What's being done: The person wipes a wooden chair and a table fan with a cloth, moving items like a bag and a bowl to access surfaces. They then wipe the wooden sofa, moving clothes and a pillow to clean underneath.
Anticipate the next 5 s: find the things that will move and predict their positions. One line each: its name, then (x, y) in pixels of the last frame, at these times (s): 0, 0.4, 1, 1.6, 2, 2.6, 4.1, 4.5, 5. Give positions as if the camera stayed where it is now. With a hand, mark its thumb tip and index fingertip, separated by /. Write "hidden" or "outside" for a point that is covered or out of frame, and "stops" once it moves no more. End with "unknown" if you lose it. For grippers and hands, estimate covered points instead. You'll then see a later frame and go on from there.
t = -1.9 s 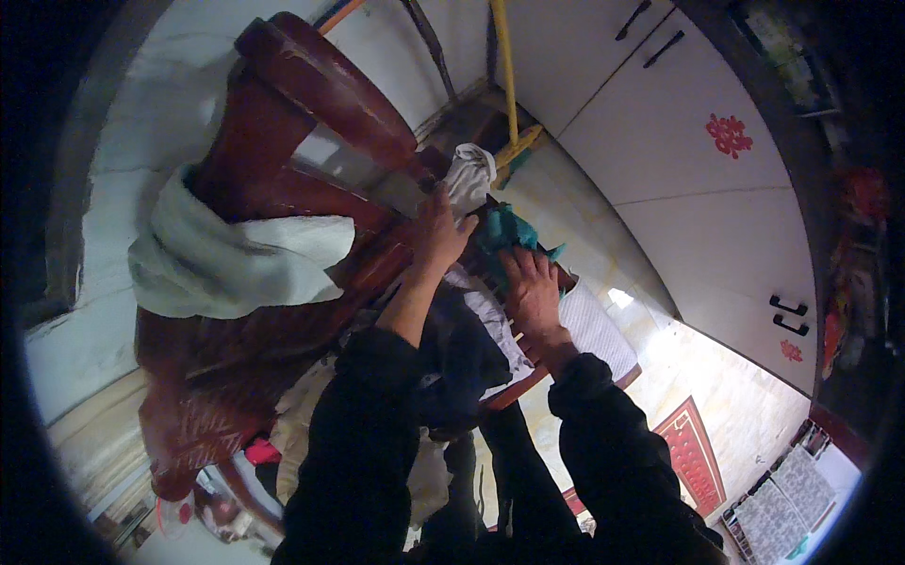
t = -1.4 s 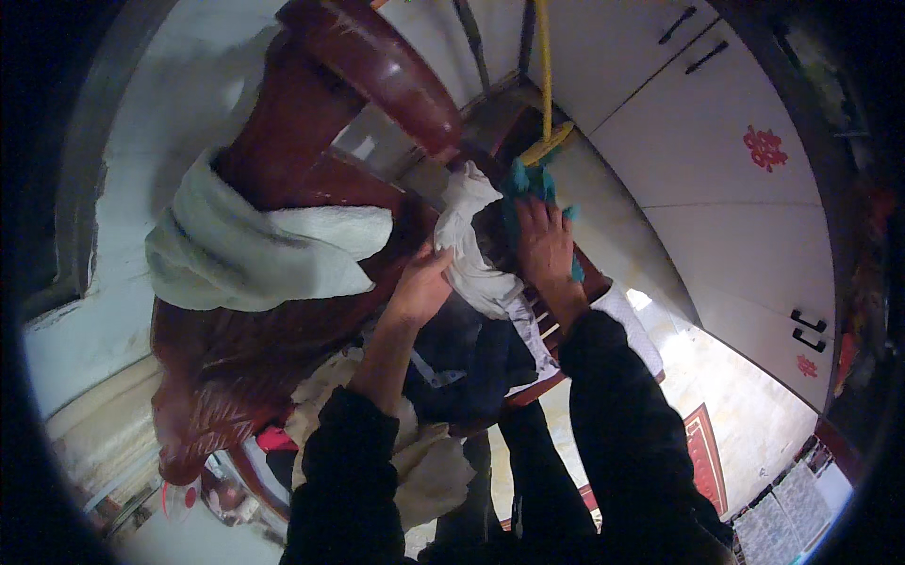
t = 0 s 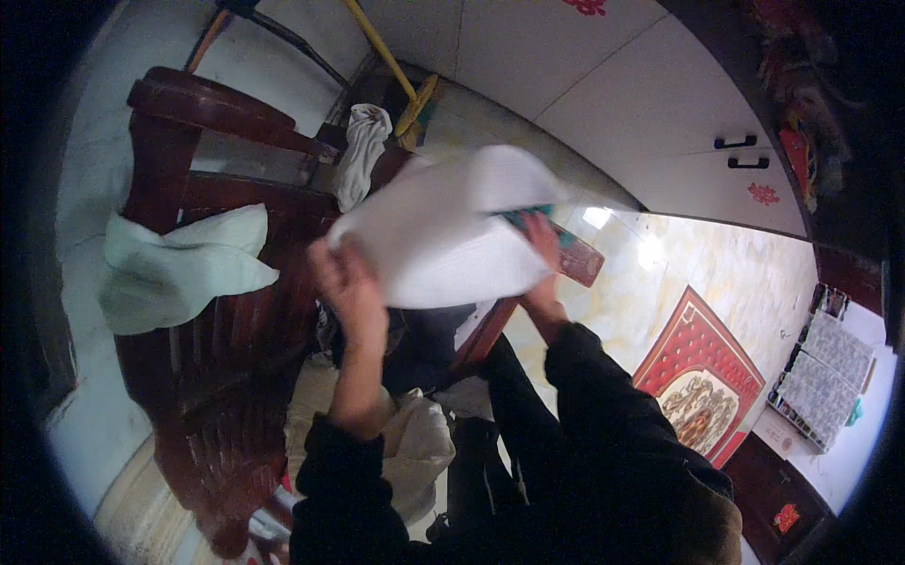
teal cleaning cloth: (526, 218) (528, 212) (517, 211) (485, 237) (422, 188) (480, 235) (541, 264) (487, 342) (480, 388)
white textured sheet: (445, 237) (318, 328) (393, 339) (402, 332) (404, 320) (387, 326) (500, 382) (547, 428) (520, 440)
left hand: (348, 241)/(348, 239) (322, 359)/(321, 357) (376, 368)/(377, 361) (389, 368)/(391, 364) (392, 360)/(392, 358) (369, 363)/(369, 362) (533, 445)/(522, 439) (548, 463)/(543, 462) (513, 468)/(508, 462)
right hand: (516, 265)/(534, 224) (506, 244)/(517, 217) (516, 242)/(524, 215) (488, 247)/(490, 228) (438, 216)/(428, 206) (498, 269)/(484, 255) (535, 280)/(532, 266) (478, 351)/(476, 334) (487, 382)/(478, 370)

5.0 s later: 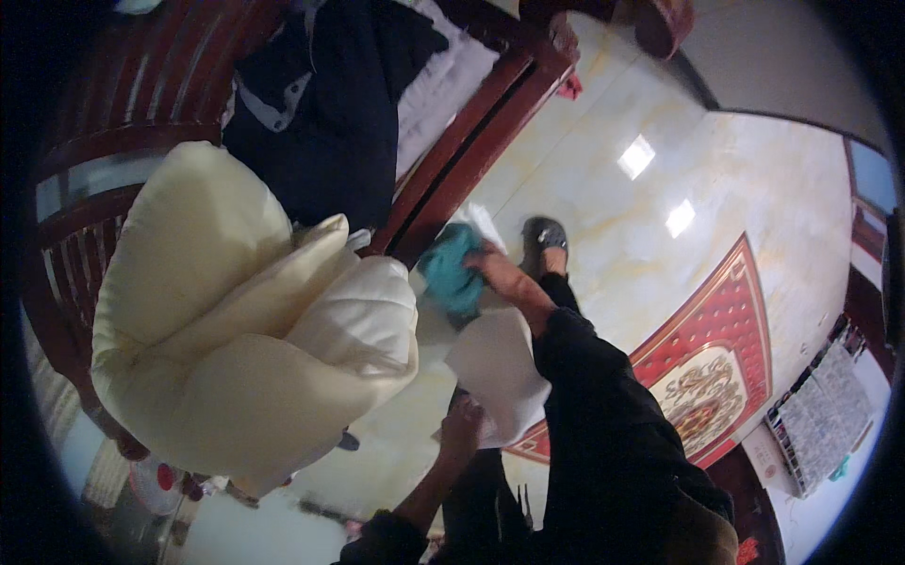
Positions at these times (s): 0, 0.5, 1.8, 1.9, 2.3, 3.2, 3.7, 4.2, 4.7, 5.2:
teal cleaning cloth: (452, 268) (532, 59) stops
white textured sheet: (499, 370) (468, 324) (586, 188) (568, 125) (574, 155) outside (516, 557) outside outside outside
smooth white cloth: (481, 226) (481, 226) (500, 357) (506, 385) (447, 558) (371, 563) (369, 511) (319, 540) (338, 558) (331, 544)
left hand: (479, 412)/(474, 401) (490, 314)/(492, 299) (489, 356)/(497, 363) (491, 378)/(491, 381) (457, 558)/(460, 510) outside/(320, 548) (319, 541)/(328, 516) (240, 533)/(238, 508) outside (253, 561)/(251, 540)
right hand: (465, 256)/(455, 237) (493, 285)/(487, 255) (613, 158)/(606, 155) (599, 100)/(594, 98) (618, 181)/(615, 134) outside/(367, 516) (451, 510)/(419, 460) (417, 563)/(410, 541) (446, 554)/(423, 520) (393, 557)/(386, 533)

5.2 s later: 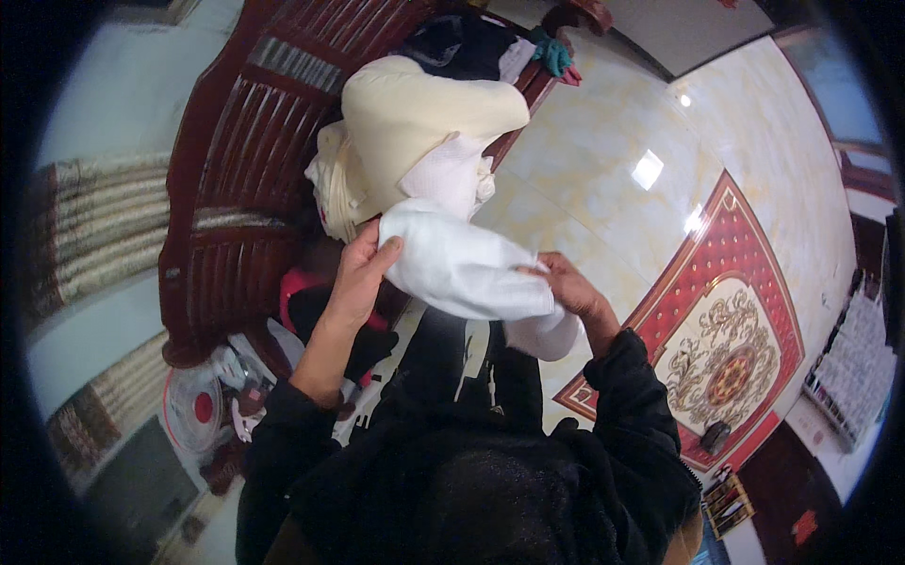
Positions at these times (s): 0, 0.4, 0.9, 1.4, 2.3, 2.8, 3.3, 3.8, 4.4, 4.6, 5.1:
white textured sheet: (546, 335) (537, 270) (474, 309) (376, 368) (344, 318) (391, 326) (358, 324) (365, 337) (327, 326) stops
smooth white cloth: (464, 266) (454, 235) (326, 325) (326, 339) (313, 312) (303, 308) stops
cream pillow: (427, 130) (427, 130) (427, 130) (427, 130) (427, 130) (427, 130) (427, 130) (427, 130) (427, 130) (427, 130) (462, 126)
left hand: (397, 241)/(407, 220) (386, 283)/(370, 248) (299, 364)/(294, 343) (297, 397)/(287, 373) (286, 357)/(281, 352) (369, 377)/(356, 367) (338, 334)/(355, 315) (347, 349)/(346, 344) (336, 366)/(335, 366) (362, 371)/(367, 372) (357, 262)/(364, 263)
right hand: (519, 272)/(508, 267) (513, 259)/(502, 254) (425, 301)/(424, 288) (339, 360)/(334, 350) (316, 313)/(312, 298) (398, 321)/(394, 294) (356, 332)/(349, 301) (377, 322)/(369, 312) (356, 317)/(349, 309) (389, 299)/(384, 290) (503, 96)/(514, 85)

